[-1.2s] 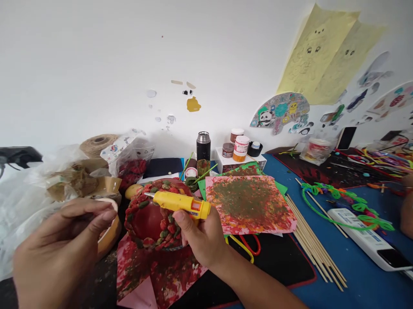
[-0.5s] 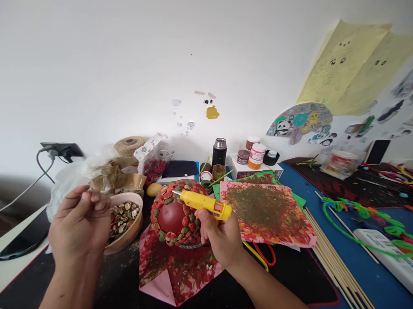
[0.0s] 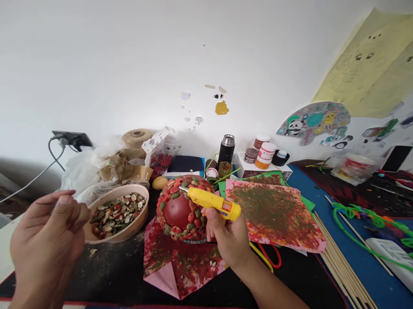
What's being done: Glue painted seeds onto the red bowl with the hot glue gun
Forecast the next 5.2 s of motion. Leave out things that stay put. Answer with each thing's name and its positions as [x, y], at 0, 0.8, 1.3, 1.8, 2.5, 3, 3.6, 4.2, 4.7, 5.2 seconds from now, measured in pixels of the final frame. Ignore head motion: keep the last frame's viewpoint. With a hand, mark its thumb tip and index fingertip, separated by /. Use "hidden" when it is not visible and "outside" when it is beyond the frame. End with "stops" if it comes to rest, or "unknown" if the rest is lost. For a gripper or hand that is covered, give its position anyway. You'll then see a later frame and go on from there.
yellow hot glue gun: [213, 203] [211, 204] [206, 207] [214, 202] [228, 192] [225, 192] [229, 192] [214, 199] stops
green painted seed: hidden hidden hidden [148, 193] [210, 201] [212, 206] [167, 178] [173, 182] [176, 185] [178, 187]
left hand: [83, 189]/[77, 193] [125, 199]/[122, 195] [129, 200]/[120, 200] [144, 193]/[134, 186] [215, 201]/[203, 196] [214, 211]/[205, 199] [172, 181]/[163, 174] [174, 184]/[166, 176] [178, 185]/[168, 177] [179, 186]/[170, 178]
right hand: [205, 207]/[202, 222] [201, 210]/[196, 218] [197, 213]/[198, 223] [207, 206]/[200, 215] [220, 195]/[213, 211] [215, 194]/[203, 202] [228, 194]/[209, 207] [210, 203]/[204, 222] stops

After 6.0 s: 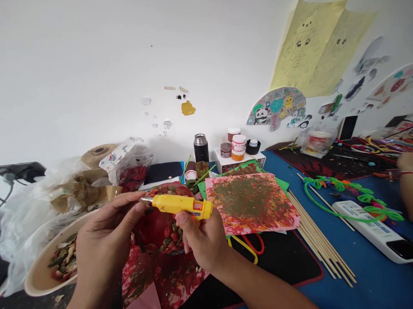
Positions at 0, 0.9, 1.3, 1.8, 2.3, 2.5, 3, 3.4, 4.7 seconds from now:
green painted seed: [145, 202] [145, 201] [142, 201] [139, 200] [137, 200] [137, 200] [137, 200] [140, 199] [135, 199]
left hand: [143, 201]/[137, 193] [143, 203]/[134, 193] [141, 201]/[133, 194] [139, 201]/[130, 194] [138, 200]/[130, 194] [138, 201]/[129, 194] [138, 201]/[130, 193] [139, 201]/[132, 193] [129, 200]/[127, 193]

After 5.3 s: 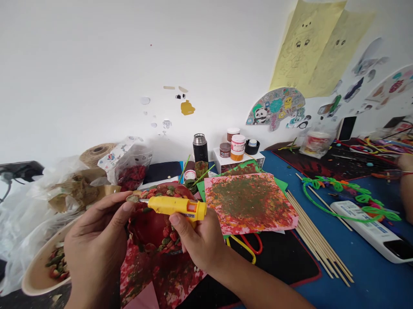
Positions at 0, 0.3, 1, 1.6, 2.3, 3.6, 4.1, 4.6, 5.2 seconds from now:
green painted seed: [133, 199] [128, 198] [135, 214] [153, 211] hidden hidden hidden hidden hidden
left hand: [130, 200]/[124, 194] [127, 198]/[119, 192] [129, 225]/[136, 215] [139, 233]/[155, 211] [141, 231]/[159, 210] [148, 216]/[155, 213] [148, 216]/[158, 208] stops
right hand: [166, 215]/[176, 234] [163, 218]/[167, 229] [174, 208]/[173, 222] [169, 209]/[167, 221] [164, 213]/[160, 215] [167, 213]/[161, 223] [168, 212]/[162, 218] unknown

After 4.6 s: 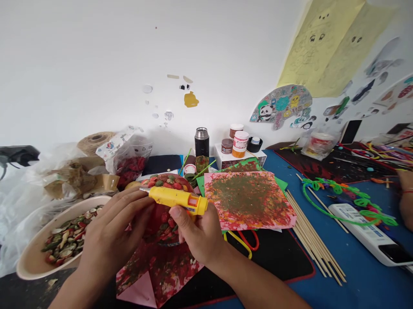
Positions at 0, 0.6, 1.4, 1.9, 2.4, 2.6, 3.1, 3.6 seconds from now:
yellow hot glue gun: [179, 200] [180, 199] [189, 197] [192, 194] [194, 196] [192, 199] [187, 202] [185, 203]
left hand: [146, 207]/[157, 200] [148, 206]/[158, 199] [101, 202]/[97, 195] [71, 195]/[63, 190] [43, 202]/[37, 196] [40, 209]/[47, 200] [90, 211]/[100, 209] unknown

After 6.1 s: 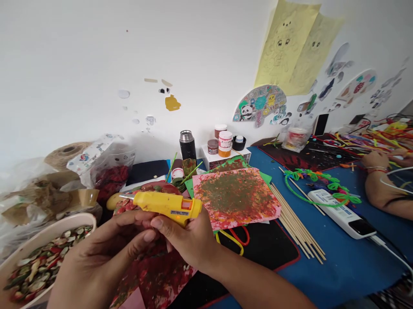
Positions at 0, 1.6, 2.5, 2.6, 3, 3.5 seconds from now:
yellow hot glue gun: [168, 205] hidden [161, 212] stops
small painted seed: [154, 227] [114, 210] [117, 212] stops
left hand: [155, 232]/[152, 214] [116, 209]/[102, 204] [120, 211]/[106, 206] stops

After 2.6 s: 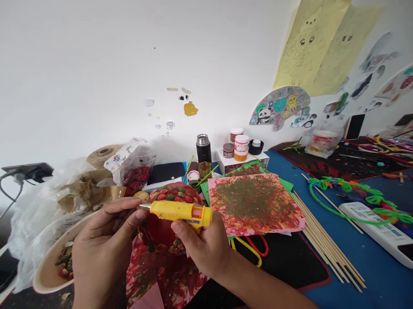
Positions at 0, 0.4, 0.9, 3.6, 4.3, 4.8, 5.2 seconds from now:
small painted seed: [143, 208] [143, 208] [144, 207] [143, 225] [146, 223] hidden hidden
left hand: [146, 207]/[133, 202] [146, 208]/[133, 201] [146, 207]/[133, 200] [139, 230]/[138, 223] [141, 228]/[145, 222] [150, 223]/[151, 217] [150, 221]/[148, 216]
right hand: [163, 225]/[161, 218] [163, 225]/[160, 216] [166, 222]/[162, 217] [170, 220]/[164, 219] [166, 225]/[165, 222] [164, 225]/[159, 214] [162, 228]/[159, 220]

